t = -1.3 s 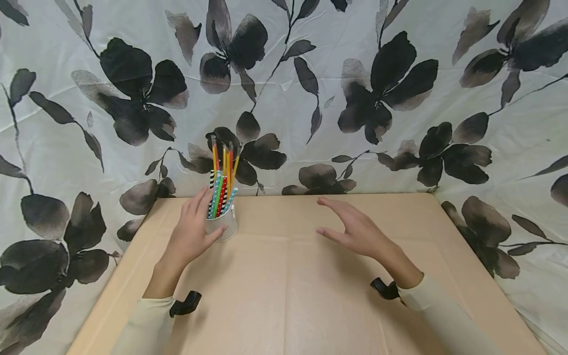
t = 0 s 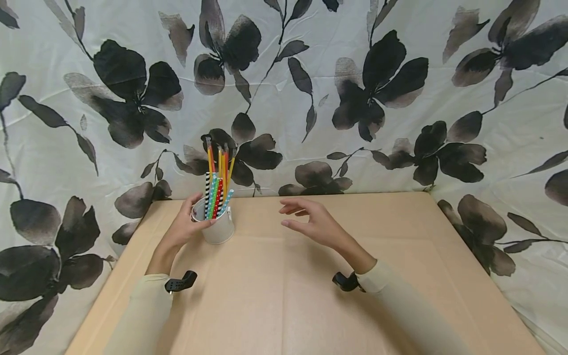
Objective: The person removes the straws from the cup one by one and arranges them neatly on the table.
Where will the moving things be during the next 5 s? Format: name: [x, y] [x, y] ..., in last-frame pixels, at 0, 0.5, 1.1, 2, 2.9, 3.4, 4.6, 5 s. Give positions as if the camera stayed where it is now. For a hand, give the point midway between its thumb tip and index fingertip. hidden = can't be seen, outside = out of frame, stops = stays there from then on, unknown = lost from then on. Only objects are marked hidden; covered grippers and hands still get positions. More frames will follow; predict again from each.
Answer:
light blue patterned straw: [224, 209] [224, 209] [224, 209] [225, 207] [226, 202] [229, 196] [241, 186] [249, 195]
right hand: [280, 213] [261, 213] [240, 203] [226, 201] [223, 198] [226, 188] [238, 173] [247, 179]

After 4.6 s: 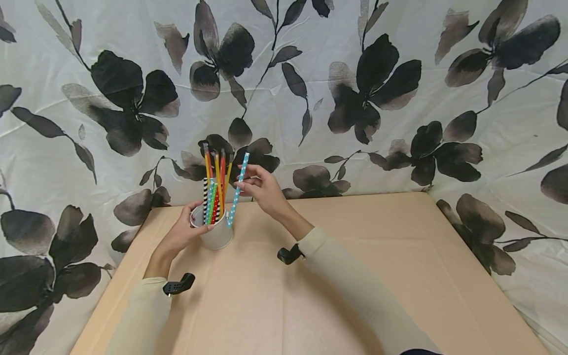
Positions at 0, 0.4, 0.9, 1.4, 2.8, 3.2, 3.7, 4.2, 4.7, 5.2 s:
light blue patterned straw: [239, 189] [248, 197] [251, 209] [249, 219] [243, 234] [242, 241] stops
right hand: [236, 176] [245, 182] [249, 192] [246, 202] [239, 221] [237, 227] [237, 232] [239, 231] [240, 222] [234, 205]

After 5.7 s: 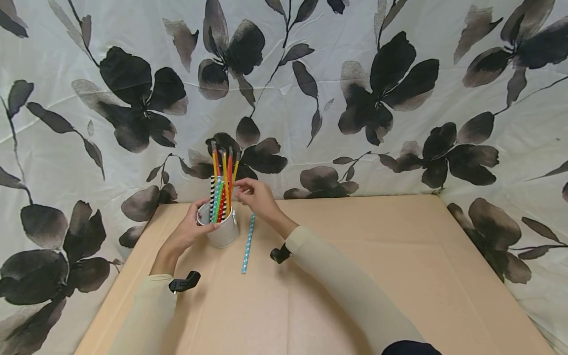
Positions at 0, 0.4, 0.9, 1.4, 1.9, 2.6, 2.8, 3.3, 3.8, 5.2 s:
black and white striped straw: [225, 205] [225, 205] [225, 205] [224, 206] [229, 205] [236, 191] [237, 190] [239, 186] [244, 178] [264, 199]
right hand: [232, 190] [231, 184] [228, 183] [225, 191] [224, 205] [232, 186] [233, 187] [237, 183] [241, 173] [263, 185]

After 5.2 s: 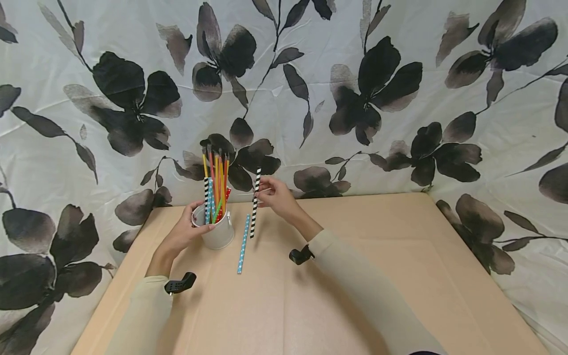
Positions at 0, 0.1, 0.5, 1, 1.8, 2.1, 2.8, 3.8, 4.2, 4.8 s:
black and white striped straw: [256, 203] [256, 205] [257, 213] [258, 220] [258, 236] [257, 239] [257, 242] stops
right hand: [254, 189] [254, 191] [255, 199] [257, 203] [254, 222] [253, 225] [251, 231] [249, 235] [250, 233] [250, 219]

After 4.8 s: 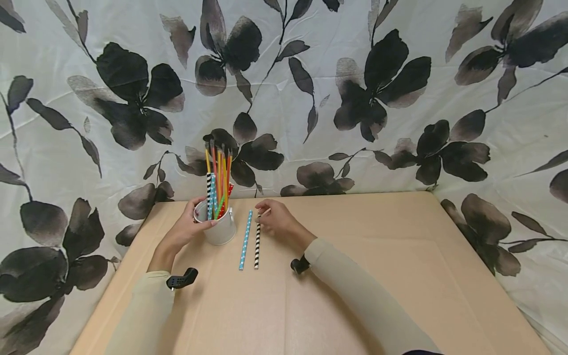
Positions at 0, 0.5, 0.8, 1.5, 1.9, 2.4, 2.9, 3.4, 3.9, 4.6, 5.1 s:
red dotted straw: [226, 199] [226, 199] [226, 199] [226, 199] [226, 200] [223, 201] [225, 199] [229, 197] [234, 191] [236, 188] [239, 180]
right hand: [254, 215] [247, 205] [243, 199] [230, 195] [225, 198] [221, 199] [224, 198] [228, 194] [232, 184] [232, 181] [237, 169]

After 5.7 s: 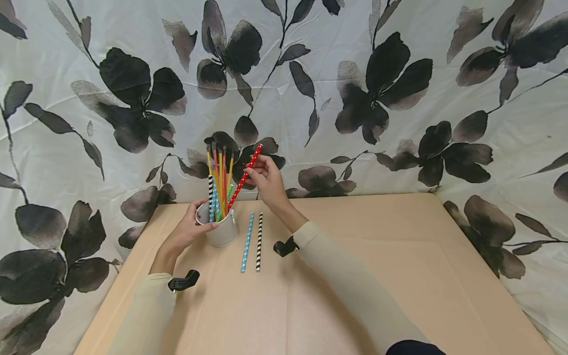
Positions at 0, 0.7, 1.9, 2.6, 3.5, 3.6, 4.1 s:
red dotted straw: [245, 177] [258, 181] [273, 211] [273, 226] [276, 232] [276, 233] [274, 239]
right hand: [247, 164] [259, 167] [272, 195] [272, 210] [273, 216] [272, 218] [267, 227]

